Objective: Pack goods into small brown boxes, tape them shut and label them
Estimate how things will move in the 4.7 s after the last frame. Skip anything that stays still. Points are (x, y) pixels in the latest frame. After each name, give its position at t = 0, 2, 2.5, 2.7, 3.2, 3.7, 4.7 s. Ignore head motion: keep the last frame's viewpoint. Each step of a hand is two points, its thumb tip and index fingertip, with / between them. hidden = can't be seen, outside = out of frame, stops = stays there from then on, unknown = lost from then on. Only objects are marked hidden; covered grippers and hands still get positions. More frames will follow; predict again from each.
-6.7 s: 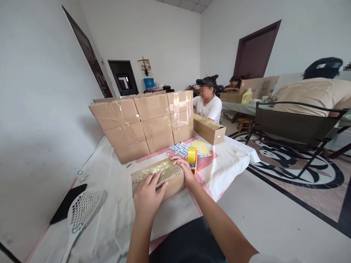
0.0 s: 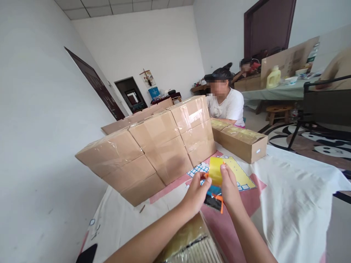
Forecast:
blue and orange tape dispenser with yellow roll: (215, 183) (242, 199) (228, 195) (240, 193) (229, 196) (218, 194) (215, 193)
right hand: (221, 164)/(216, 165) (280, 177)/(247, 165) (244, 196)/(238, 179) (230, 216)/(225, 194) (245, 196)/(233, 181) (235, 185)/(223, 177) (230, 182)/(217, 178)

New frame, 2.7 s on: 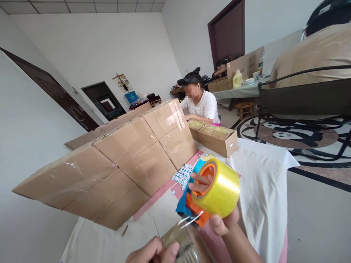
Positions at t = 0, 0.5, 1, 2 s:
blue and orange tape dispenser with yellow roll: (211, 194) (202, 199) (193, 198) (192, 197)
right hand: (203, 220)/(197, 198) (215, 196)/(205, 182) (207, 185)/(197, 179) (204, 183)/(193, 180)

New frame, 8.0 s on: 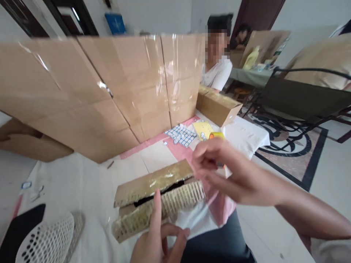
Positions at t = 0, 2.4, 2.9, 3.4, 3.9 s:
small brown box with shiny taped flaps: (158, 199) (163, 193) (170, 197) (162, 193) (159, 192)
right hand: (200, 175)/(192, 164) (190, 206)/(178, 201) (212, 181)/(203, 185) (189, 185)/(178, 183) (180, 178)/(175, 180)

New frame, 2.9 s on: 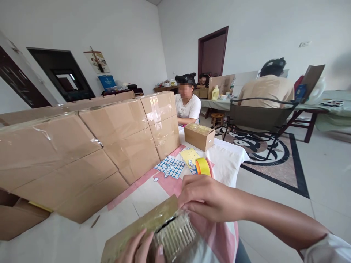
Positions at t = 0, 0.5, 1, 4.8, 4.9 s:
small brown box with shiny taped flaps: (154, 235) (150, 236) (151, 240) (205, 139) (204, 139)
right hand: (183, 209)/(180, 215) (173, 219)/(163, 220) (167, 216)/(163, 218) (206, 147)/(221, 137) (207, 151)/(218, 141)

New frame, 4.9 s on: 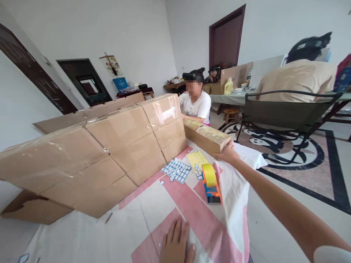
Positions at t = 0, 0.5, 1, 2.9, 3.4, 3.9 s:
small plain brown cardboard box: (34, 209) (34, 209) (38, 197) (21, 220) outside hidden
yellow snack box: hidden (54, 207) (62, 196) hidden (95, 246) (174, 179)
left hand: (184, 242)/(186, 224) (44, 238)/(50, 227) (25, 215)/(21, 200) (14, 240)/(24, 230) outside unknown
right hand: (216, 155)/(229, 144) (152, 178)/(156, 179) (53, 216)/(59, 197) unknown

